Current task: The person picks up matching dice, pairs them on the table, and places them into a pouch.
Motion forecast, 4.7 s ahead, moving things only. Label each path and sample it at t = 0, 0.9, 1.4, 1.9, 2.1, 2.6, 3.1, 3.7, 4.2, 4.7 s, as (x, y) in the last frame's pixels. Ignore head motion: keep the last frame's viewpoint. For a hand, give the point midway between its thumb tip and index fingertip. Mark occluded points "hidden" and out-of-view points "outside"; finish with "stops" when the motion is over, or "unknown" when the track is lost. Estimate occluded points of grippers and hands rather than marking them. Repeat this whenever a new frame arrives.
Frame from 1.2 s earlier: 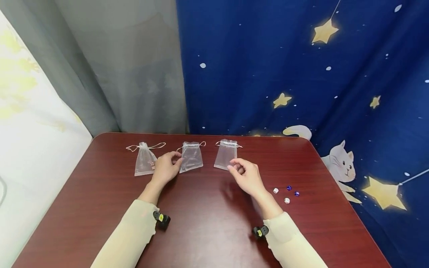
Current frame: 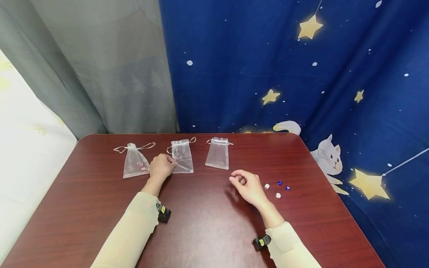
white die: (267, 186) (267, 186) (267, 186) (267, 186) (267, 186) (267, 186) (266, 186) (245, 184) (215, 196) (204, 202)
left hand: (171, 163) (171, 166) (170, 176) (172, 177) stops
right hand: (227, 178) (255, 176) (271, 172) (278, 174) (275, 178) (260, 188) (259, 188) (238, 186) (209, 198) (196, 206)

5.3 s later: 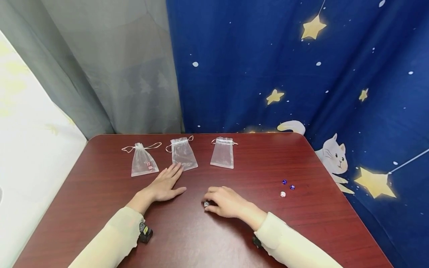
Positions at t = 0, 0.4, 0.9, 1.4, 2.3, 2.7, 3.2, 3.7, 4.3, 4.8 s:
white die: (283, 194) (283, 194) hidden hidden (284, 192) (277, 188) (265, 186) (249, 187) (237, 196) (234, 200)
right hand: (201, 206) (241, 189) (275, 190) (279, 192) (277, 194) (270, 190) (258, 189) (242, 190) (230, 200) (227, 204)

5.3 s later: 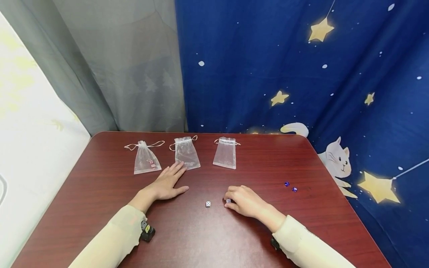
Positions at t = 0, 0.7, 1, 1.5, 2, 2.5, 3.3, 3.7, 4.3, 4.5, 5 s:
sheer white drawstring pouch: (186, 153) (186, 153) (186, 153) (185, 154) (182, 157) (189, 152) (208, 165) (207, 163) (211, 165) (210, 165) (203, 170)
right hand: (222, 206) (221, 195) (221, 189) (220, 189) (218, 191) (217, 190) (216, 153) (214, 158) (217, 163) (217, 166) (210, 169)

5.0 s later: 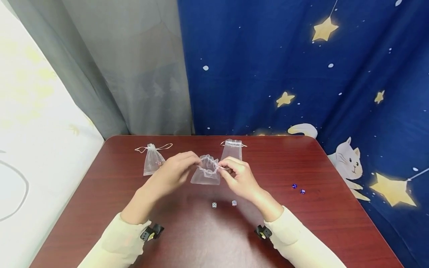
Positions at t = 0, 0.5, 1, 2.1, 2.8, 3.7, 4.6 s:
sheer white drawstring pouch: (206, 170) (202, 170) (202, 172) (207, 176) (203, 180) (202, 173) (203, 174)
white die: (214, 205) (214, 205) (214, 205) (206, 162) hidden (199, 188) (200, 189)
left hand: (194, 165) (186, 163) (184, 163) (187, 166) stops
right hand: (214, 169) (210, 185) (207, 208) (201, 167) (199, 161) (228, 183) (232, 191)

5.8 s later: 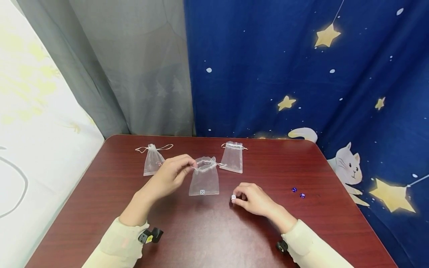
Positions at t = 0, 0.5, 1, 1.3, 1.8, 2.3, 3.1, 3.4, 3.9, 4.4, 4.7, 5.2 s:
sheer white drawstring pouch: (204, 177) (206, 180) (210, 182) (212, 184) (207, 184) (206, 180) (211, 169) (208, 170) (200, 169) (191, 164) (190, 160) (189, 161)
white die: (202, 192) (203, 195) (207, 196) (209, 196) (201, 195) (201, 192) (210, 181) (206, 182) (199, 179) (190, 172) stops
white die: (233, 197) (231, 176) (221, 164) (217, 164) (208, 197) (209, 194) (216, 181) (212, 183) (205, 181) (195, 173) stops
left hand: (190, 169) (192, 172) (199, 174) (202, 173) (202, 173) (198, 169) (184, 158) (177, 157) (169, 158) (166, 159) (169, 157) (170, 154)
right hand: (230, 200) (226, 180) (216, 167) (213, 167) (213, 168) (216, 172) (228, 163) (231, 161) (225, 159) (211, 154) (208, 149) (206, 148)

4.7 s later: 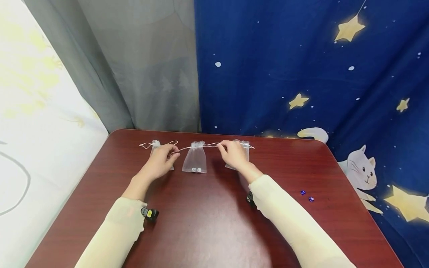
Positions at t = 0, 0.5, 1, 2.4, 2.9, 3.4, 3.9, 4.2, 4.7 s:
left hand: (174, 154) (174, 151) (182, 153) (231, 179) unknown
right hand: (214, 147) (211, 146) (226, 154) (286, 182) (294, 193) (298, 195) (299, 195) (294, 194) (271, 188)

